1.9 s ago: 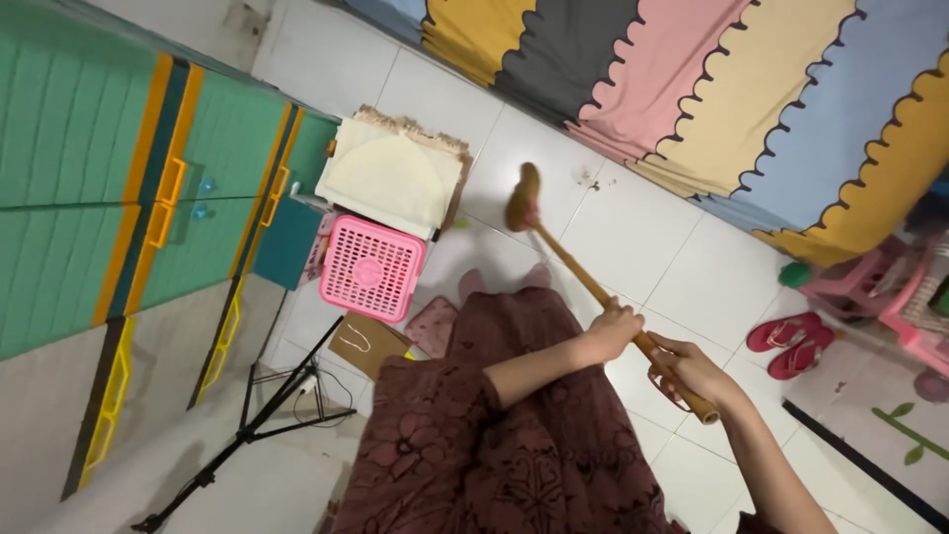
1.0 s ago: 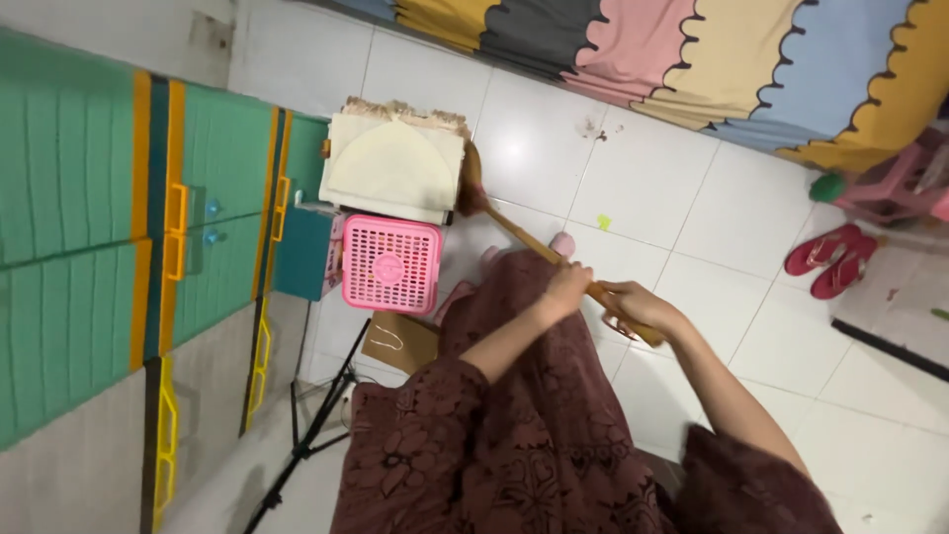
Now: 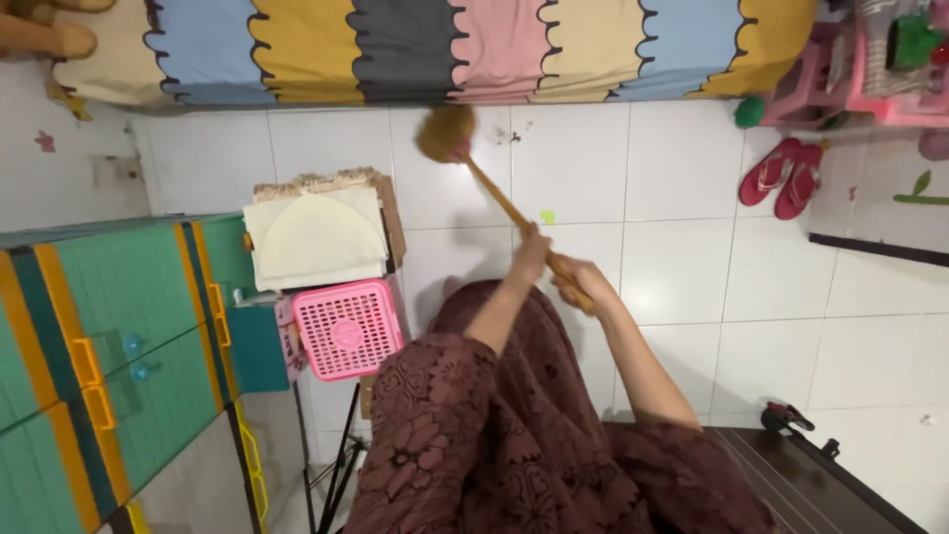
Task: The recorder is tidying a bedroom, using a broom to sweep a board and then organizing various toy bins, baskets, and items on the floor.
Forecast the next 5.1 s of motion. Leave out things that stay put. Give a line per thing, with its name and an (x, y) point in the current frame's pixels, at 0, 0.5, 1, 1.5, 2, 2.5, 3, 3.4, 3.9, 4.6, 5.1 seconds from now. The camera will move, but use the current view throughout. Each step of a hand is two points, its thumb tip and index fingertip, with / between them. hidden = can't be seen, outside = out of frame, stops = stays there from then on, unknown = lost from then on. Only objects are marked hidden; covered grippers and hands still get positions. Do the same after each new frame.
wooden-handled broom: (507, 206) (617, 247) (557, 228) (597, 267) (614, 274) (589, 235) (625, 207) (702, 275) (605, 259) (679, 179) outside
left hand: (555, 229)/(545, 215) (651, 298)/(653, 291) (594, 280)/(593, 271) (643, 314)/(645, 310) (654, 317)/(655, 317) (635, 268)/(637, 268) (642, 256)/(644, 257) (732, 339)/(732, 329) (637, 306)/(637, 305) (704, 181)/(705, 168) (498, 105)/(495, 97)
right hand: (559, 260)/(544, 258) (704, 320)/(693, 301) (626, 287)/(609, 282) (686, 328)/(664, 313) (676, 331)/(661, 321) (670, 279)/(647, 271) (683, 268)/(667, 262) (795, 370)/(773, 348) (668, 313)/(650, 308) (744, 183)/(752, 153) outside

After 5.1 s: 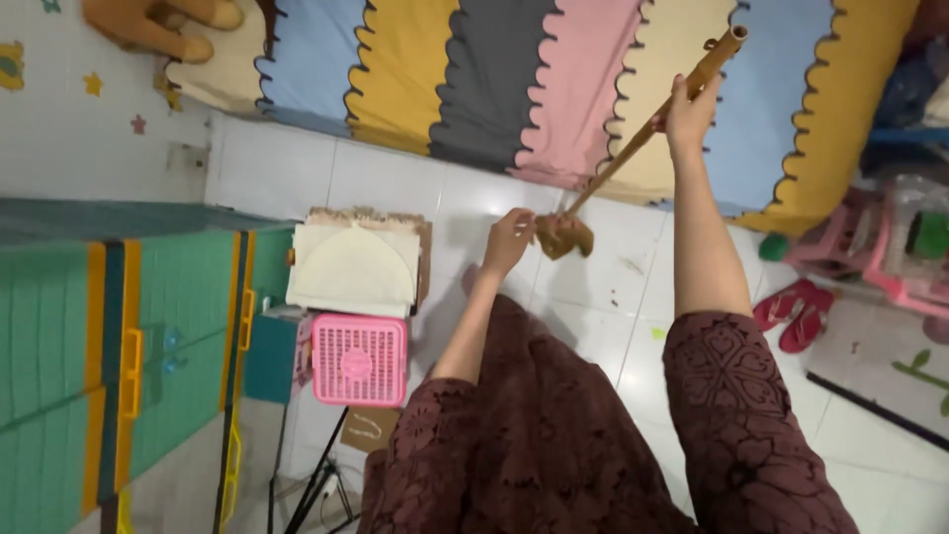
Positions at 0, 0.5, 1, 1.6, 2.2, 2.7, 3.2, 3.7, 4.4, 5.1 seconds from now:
wooden-handled broom: (630, 148) (653, 89) (663, 96) (663, 96) (663, 96) hidden hidden hidden hidden hidden
cardboard box topped with cream cloth bags: (357, 266) (357, 266) (357, 266) (357, 266) (357, 266) (331, 269) (334, 263) (348, 215) (307, 188) (243, 161)
left hand: (534, 221)/(533, 212) (573, 140)/(570, 132) (574, 133)/(569, 124) (489, 200)/(484, 195) (403, 288)/(402, 303) (394, 303)/(385, 312) (400, 304)/(387, 311) (411, 264)/(392, 271) (367, 242)/(346, 246) (303, 216)/(288, 220)
right hand: (679, 74)/(698, 70) (692, 20)/(709, 15) (693, 10)/(712, 6) (542, 90)/(555, 73) (396, 207)/(392, 203) (315, 216)/(305, 212) (315, 200)/(305, 196) (366, 157)/(357, 151) (381, 190)/(345, 168) (319, 167)/(275, 141)

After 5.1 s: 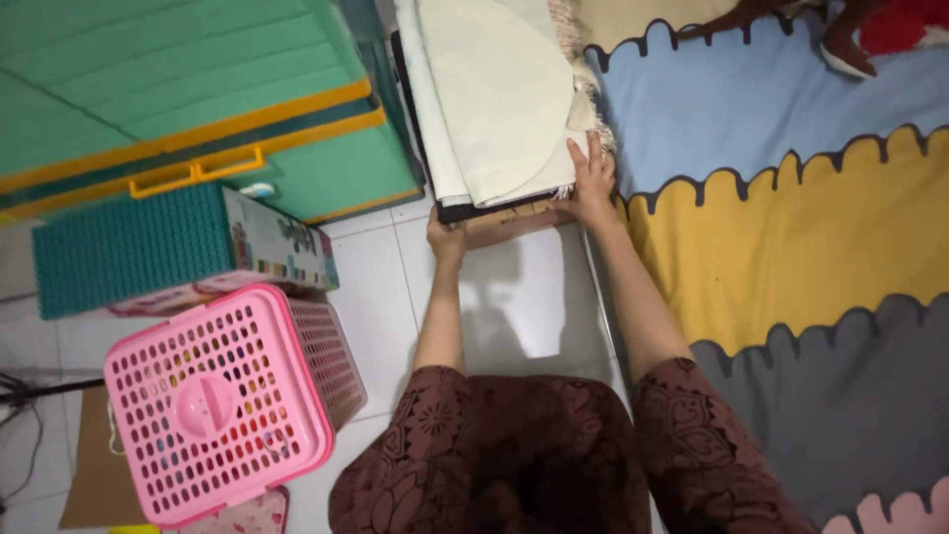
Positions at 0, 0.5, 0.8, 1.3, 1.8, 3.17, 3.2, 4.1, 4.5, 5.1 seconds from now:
cardboard box topped with cream cloth bags: (497, 101) (497, 61) (492, 49) (490, 46) (511, 111) stops
pink lidded plastic basket: (218, 403) (218, 403) (218, 403) (218, 403) (218, 403) (241, 449) (242, 448) outside outside outside
left hand: (463, 216)/(446, 196) (459, 185)/(449, 174) (456, 170)/(454, 160) (454, 167)/(453, 154) (453, 200)/(444, 192) (154, 502)/(171, 521) (146, 508)/(167, 522) outside outside outside
right hand: (549, 211)/(568, 137) (547, 173)/(567, 99) (547, 161)/(566, 89) (544, 152)/(562, 76) (527, 192)/(537, 150) (330, 417)/(344, 394) (333, 415)/(347, 393) outside outside outside

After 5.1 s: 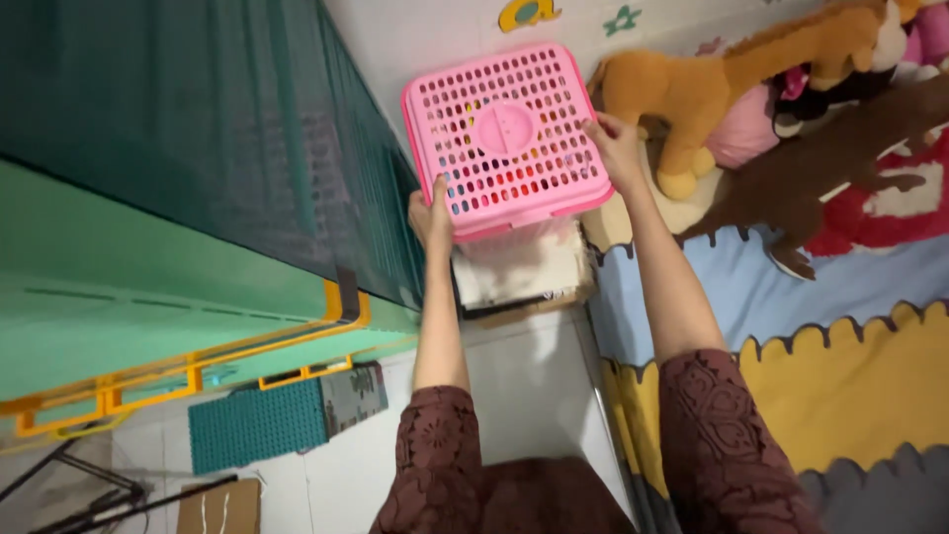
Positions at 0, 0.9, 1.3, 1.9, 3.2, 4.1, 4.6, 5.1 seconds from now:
pink lidded plastic basket: (507, 142) (525, 185) stops
toy block box with teal lid: (279, 420) (279, 420) (279, 420) outside (570, 54) (504, 7) (468, 21) (468, 21)
left hand: (441, 176)/(436, 191) (414, 389)/(414, 374) (211, 481)/(199, 480) (247, 493)/(249, 484) (486, 34)/outside outside (491, 281)/(476, 259) outside
right hand: (585, 121)/(581, 118) (450, 363)/(453, 351) (336, 429)/(351, 392) (350, 456)/(365, 419) outside unknown

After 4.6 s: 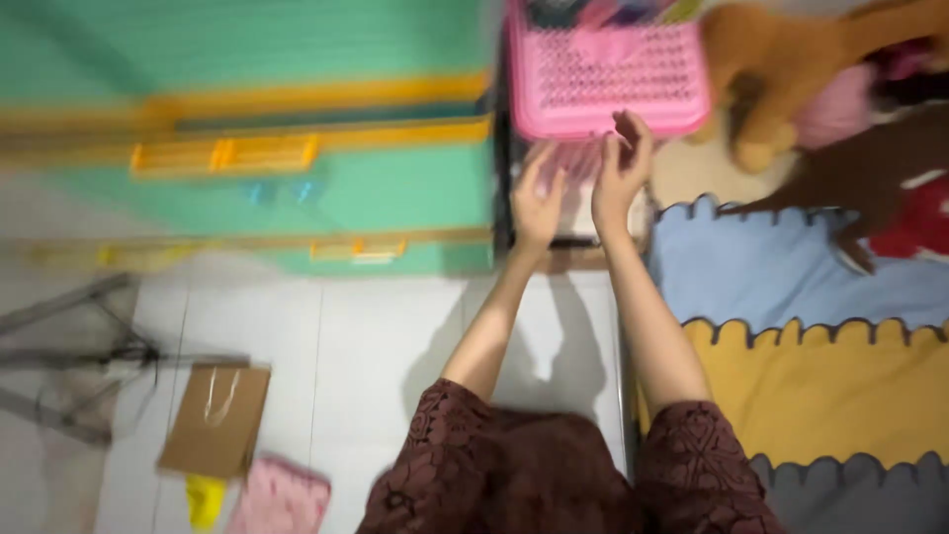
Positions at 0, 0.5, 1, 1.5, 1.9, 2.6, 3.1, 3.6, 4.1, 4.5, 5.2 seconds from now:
small pink patterned pillow: (282, 500) (282, 500) (280, 504) (311, 484) (421, 341) (686, 290) (723, 170) (707, 184) (737, 83) (719, 105) (709, 131)
orange plush giraffe: (778, 67) (778, 67) (778, 67) (778, 67) (778, 67) (778, 67) (778, 67) (774, 50) (894, 11) (752, 51) (779, 34)
left hand: (556, 171)/(547, 143) (298, 441)/(287, 432) (293, 531)/(277, 524) (319, 495)/(304, 493) (396, 418)/(366, 406) (640, 313)/(633, 285) (709, 202)/(692, 182) (687, 216)/(672, 196) (713, 105)/(684, 100) (698, 105)/(673, 79) (674, 190)/(668, 172)
right hand: (609, 134)/(625, 111) (318, 386)/(315, 372) (310, 479)/(306, 472) (340, 499)/(343, 490) (419, 386)/(420, 373) (730, 336)/(733, 318) (792, 122)/(870, 113) (829, 47)/(876, 19) outside (780, 59)/(830, 38) (765, 95)/(829, 67)

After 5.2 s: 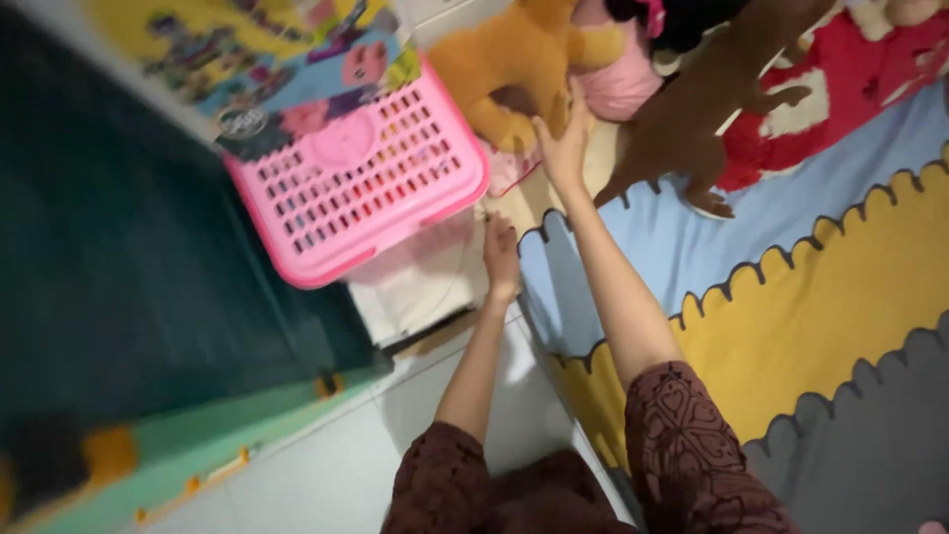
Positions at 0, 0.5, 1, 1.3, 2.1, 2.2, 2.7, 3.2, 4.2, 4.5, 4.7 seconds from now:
orange plush giraffe: (512, 67) (516, 181) hidden hidden hidden hidden hidden hidden hidden hidden hidden
left hand: (510, 227)/(498, 210) (379, 398)/(371, 381) outside outside outside outside outside outside outside outside outside
right hand: (536, 118)/(575, 75) (425, 290)/(438, 263) outside outside outside outside outside outside outside outside outside

